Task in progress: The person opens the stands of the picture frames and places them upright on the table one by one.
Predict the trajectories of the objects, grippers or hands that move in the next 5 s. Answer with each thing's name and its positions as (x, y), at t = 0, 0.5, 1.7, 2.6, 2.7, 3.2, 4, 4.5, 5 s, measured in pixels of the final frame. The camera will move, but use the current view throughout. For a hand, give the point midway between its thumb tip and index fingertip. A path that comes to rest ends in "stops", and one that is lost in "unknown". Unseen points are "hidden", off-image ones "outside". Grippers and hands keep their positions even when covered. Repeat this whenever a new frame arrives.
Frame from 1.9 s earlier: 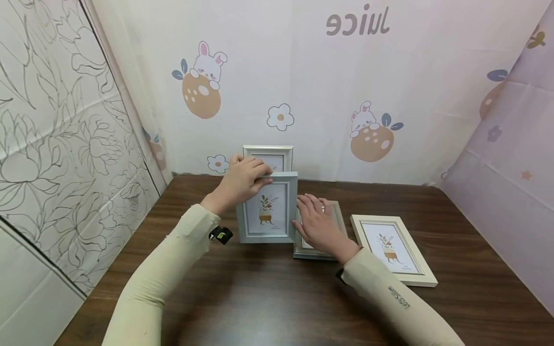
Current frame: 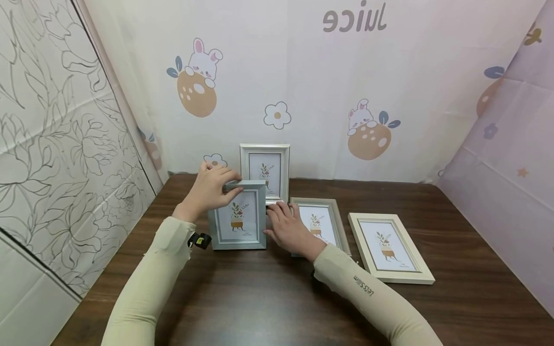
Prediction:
left hand: (249, 186) (257, 184) (308, 228) (315, 245) (314, 244) (309, 226) (299, 207) (295, 201) (293, 194)
right hand: (274, 222) (282, 218) (330, 202) (328, 202) (328, 202) (334, 196) (343, 186) stops

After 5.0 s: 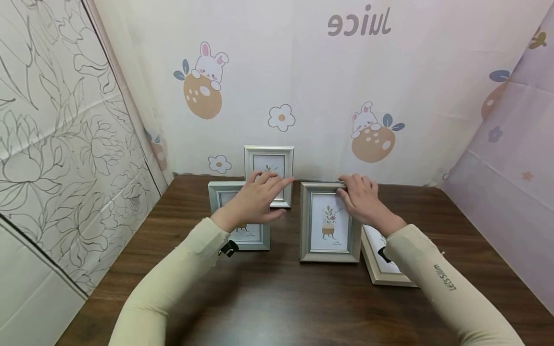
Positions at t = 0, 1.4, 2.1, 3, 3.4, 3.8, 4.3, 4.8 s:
gray-silver picture frame: (331, 222) (331, 205) (331, 182) (334, 170) (332, 171) (328, 172) (324, 175) (321, 177)
left hand: (297, 195) (294, 181) (291, 178) (288, 168) (295, 159) (299, 157) (301, 163) (299, 159)
right hand: (349, 186) (348, 188) (361, 181) (371, 178) (370, 179) (365, 179) (364, 183) (364, 185)

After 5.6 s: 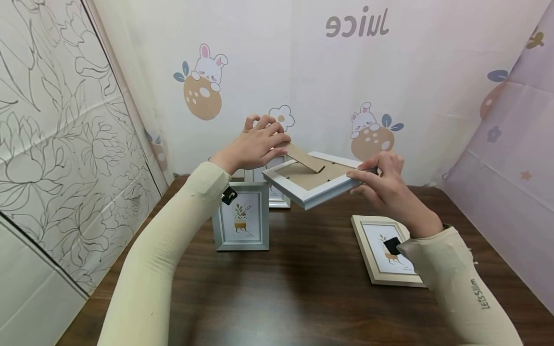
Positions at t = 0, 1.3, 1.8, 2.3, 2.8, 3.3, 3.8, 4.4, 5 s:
gray-silver picture frame: (315, 177) (331, 167) (339, 166) (340, 167) (335, 171) (326, 189) (323, 201) (315, 210) (311, 214)
left hand: (297, 146) (296, 146) (290, 160) (300, 163) (320, 166) (324, 170) (321, 172) (312, 176) (305, 182)
right hand: (360, 187) (364, 174) (369, 170) (367, 169) (359, 167) (352, 171) (348, 176) (338, 181) (332, 186)

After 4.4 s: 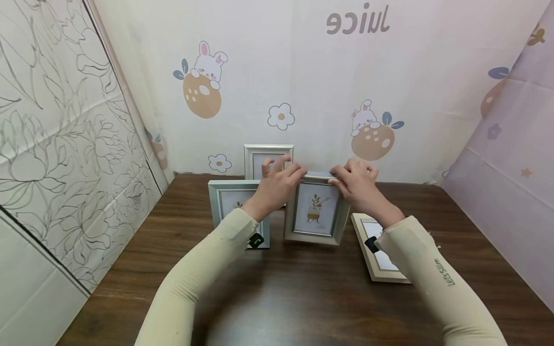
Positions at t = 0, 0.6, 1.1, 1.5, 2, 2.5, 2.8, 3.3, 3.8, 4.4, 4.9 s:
left hand: (313, 175) (306, 181) (304, 178) (301, 179) (303, 178) (328, 191) (337, 209) (346, 237) (349, 253) (346, 247) (341, 234)
right hand: (339, 179) (332, 184) (332, 181) (331, 180) (333, 180) (367, 174) (381, 187) (390, 213) (391, 220) (396, 218) (403, 212)

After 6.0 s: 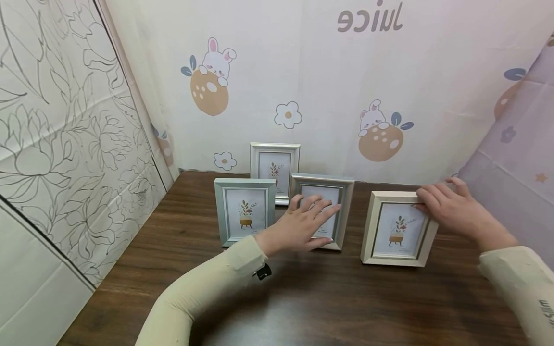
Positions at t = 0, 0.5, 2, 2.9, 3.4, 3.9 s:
cream picture frame: (401, 230) (411, 206) (411, 189) (420, 197) (414, 180) (393, 162)
left hand: (345, 225) (340, 203) (331, 180) (314, 160) stops
right hand: (430, 200) (447, 178) (446, 161) (434, 165) (437, 165) (432, 163)

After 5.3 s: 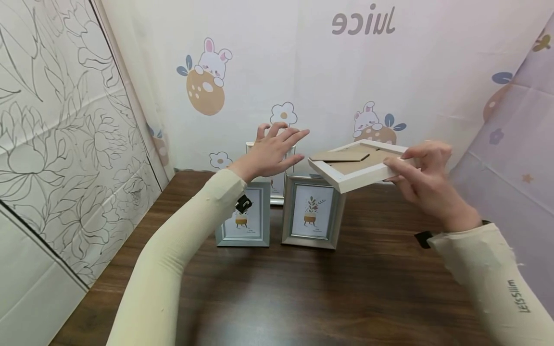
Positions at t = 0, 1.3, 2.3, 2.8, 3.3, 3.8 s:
cream picture frame: (361, 162) (344, 174) (342, 173) (342, 173) (348, 169) (357, 161)
left hand: (315, 143) (324, 160) (324, 147) (324, 148) (325, 138) (324, 139)
right hand: (397, 170) (382, 180) (384, 178) (384, 177) (387, 172) (395, 164)

